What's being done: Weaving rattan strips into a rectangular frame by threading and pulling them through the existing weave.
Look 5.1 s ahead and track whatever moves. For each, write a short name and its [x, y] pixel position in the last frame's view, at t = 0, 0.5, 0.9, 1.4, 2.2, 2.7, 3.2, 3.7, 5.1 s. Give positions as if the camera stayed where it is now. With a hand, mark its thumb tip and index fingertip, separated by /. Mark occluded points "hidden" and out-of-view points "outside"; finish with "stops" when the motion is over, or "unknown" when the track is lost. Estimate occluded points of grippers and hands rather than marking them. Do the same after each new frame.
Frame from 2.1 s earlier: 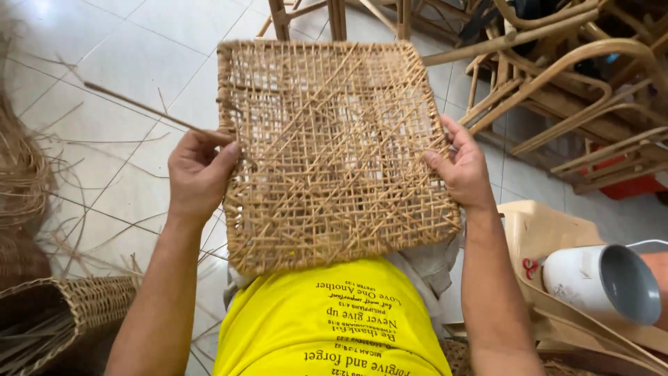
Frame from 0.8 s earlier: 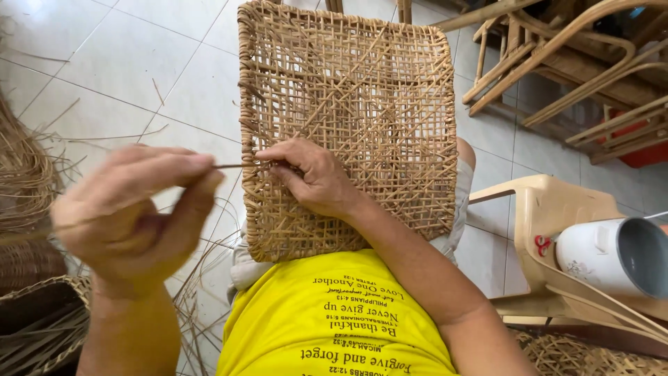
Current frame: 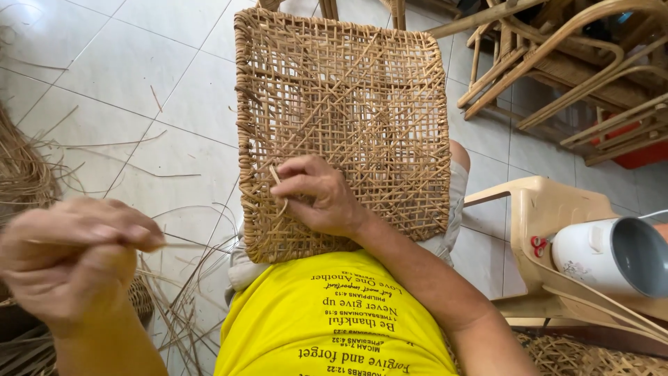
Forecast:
thin rattan strip: [209, 242] [181, 163] [146, 121] [158, 109] [302, 266] [303, 264] [174, 223] [202, 102] [319, 143]
left hand: [125, 241]/[103, 233] [48, 199]/[67, 156] [266, 163]/[247, 138] [261, 148]/[253, 142] [300, 242]/[308, 235] [300, 243]/[309, 236] [241, 195]/[237, 190] [181, 82]/[132, 51] [234, 119]/[250, 102]
right hand: [279, 199]/[274, 195] [295, 202]/[289, 179] [292, 203]/[284, 188] [293, 203]/[285, 189] [293, 203]/[285, 191] [295, 202]/[287, 189] [273, 187]/[262, 152] [268, 149]/[267, 157] [285, 145]/[279, 134]

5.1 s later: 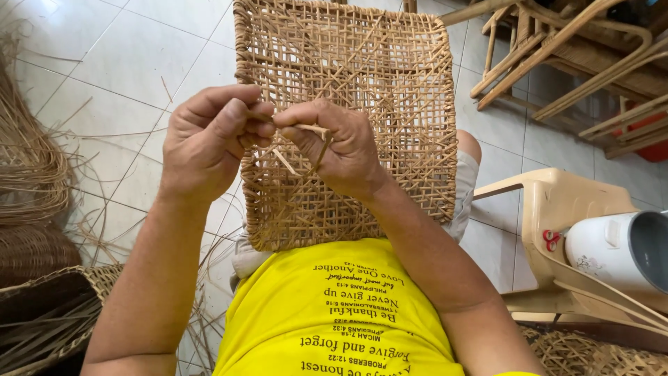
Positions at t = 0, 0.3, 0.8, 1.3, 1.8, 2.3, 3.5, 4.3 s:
thin rattan strip: [322, 134] [323, 132] [325, 142] [328, 141] [314, 122] [289, 112] [296, 179] [288, 181]
left hand: [235, 109]/[251, 92] [243, 130]/[265, 117] [254, 147]/[259, 140] [267, 162]/[265, 121] [310, 221]/[308, 179] [320, 233]/[316, 182] [260, 155]/[259, 136] [250, 161]/[244, 152]
right hand: [287, 136]/[281, 125] [289, 134]/[283, 125] [287, 148]/[281, 137] [294, 142]/[283, 140] [290, 136]/[288, 138] [270, 122]/[277, 125] [276, 170]/[276, 171] [271, 171]/[273, 173]

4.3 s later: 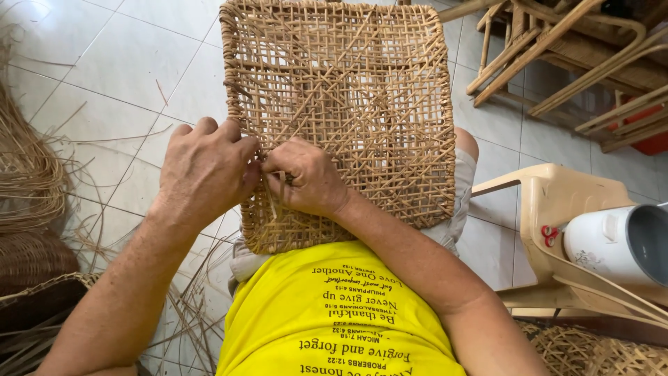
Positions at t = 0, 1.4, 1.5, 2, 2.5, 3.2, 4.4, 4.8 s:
thin rattan strip: [282, 183] [319, 159] [319, 157] [309, 159] [302, 161] [299, 162] [299, 141] [293, 177]
left hand: [243, 163]/[237, 155] [264, 161]/[266, 148] [262, 160]/[268, 153] [260, 167]/[263, 153] [253, 170]/[254, 164] [256, 178]/[243, 148] [297, 215]/[294, 182] [285, 217]/[287, 198]
right hand: [264, 173]/[266, 175] [279, 152]/[278, 145] [278, 155]/[277, 147] [282, 155]/[282, 148] [280, 158]/[278, 152] [279, 155]/[278, 151] [273, 129]/[273, 135] [274, 165]/[272, 165]

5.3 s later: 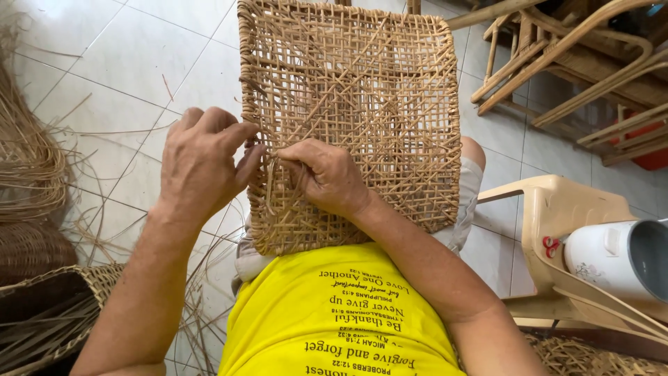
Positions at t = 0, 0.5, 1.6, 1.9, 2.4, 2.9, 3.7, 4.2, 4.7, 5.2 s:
thin rattan strip: [270, 183] [294, 184] [313, 162] [331, 157] [330, 164] [303, 166] [304, 131] [340, 163] [344, 161] [331, 158]
left hand: [253, 143]/[251, 131] [254, 155]/[256, 133] [229, 160]/[230, 144] [250, 190]/[248, 164] [280, 196]/[285, 187] [259, 150]/[262, 149] [261, 130]/[260, 126] [278, 183]/[286, 177] [284, 189]/[293, 181] [289, 189]/[296, 185]
right hand: [285, 161]/[281, 156] [281, 167]/[280, 165] [300, 146]/[299, 147] [321, 136]/[319, 137] [313, 158]/[313, 156] [315, 154]/[314, 151] [342, 130]/[341, 127] [330, 135]/[330, 131] [325, 142]/[324, 139] [310, 144]/[309, 139]

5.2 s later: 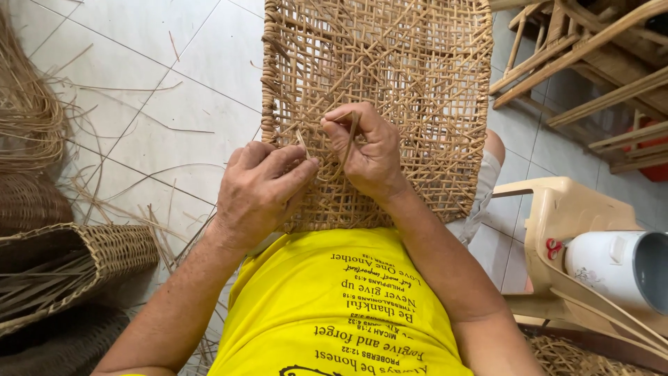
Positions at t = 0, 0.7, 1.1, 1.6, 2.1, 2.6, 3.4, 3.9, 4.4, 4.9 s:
thin rattan strip: [350, 141] [340, 134] [339, 135] [321, 136] [316, 138] [332, 129] [370, 129] [381, 107] [380, 115] [361, 128]
left hand: [303, 169]/[310, 166] [306, 170]/[313, 166] [307, 169]/[313, 164] [307, 169]/[311, 164] [306, 168]/[311, 163] [304, 169]/[309, 164] [272, 108]/[284, 91] [267, 61]/[281, 47] [283, 117]/[288, 107] [282, 137]/[282, 111]
right hand: [329, 123]/[328, 119] [315, 123]/[312, 114] [316, 123]/[312, 112] [308, 113]/[300, 108] [305, 115]/[297, 113] [307, 114]/[303, 106] [322, 112]/[312, 101] [326, 101]/[331, 82] [337, 133]/[334, 114] [340, 123]/[338, 113]

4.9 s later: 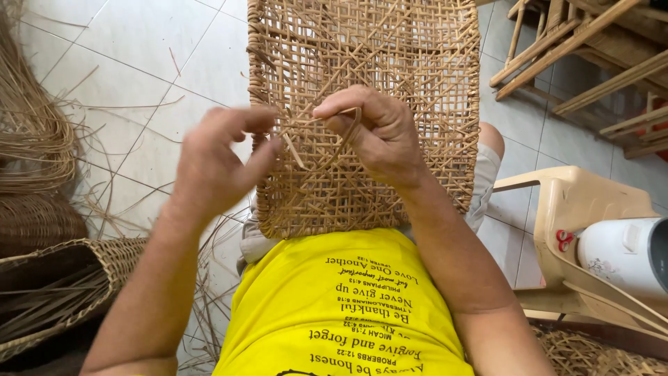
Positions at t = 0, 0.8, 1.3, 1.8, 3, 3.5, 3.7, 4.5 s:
thin rattan strip: [350, 129] [337, 140] [339, 128] [345, 128] [351, 136] [307, 93] [302, 94] [352, 130]
left hand: [276, 142]/[275, 117] [305, 188]/[308, 154] [277, 117]/[278, 115] [283, 104]/[287, 103] [295, 174]/[301, 151] [273, 111]/[269, 109] [274, 110]/[265, 109] [295, 165]/[301, 162]
right hand: [330, 125]/[326, 116] [321, 123]/[307, 122] [311, 128]/[298, 125] [308, 109]/[303, 108] [323, 119]/[318, 114] [339, 103]/[338, 101] [341, 101]/[337, 100] [350, 98]/[343, 94]

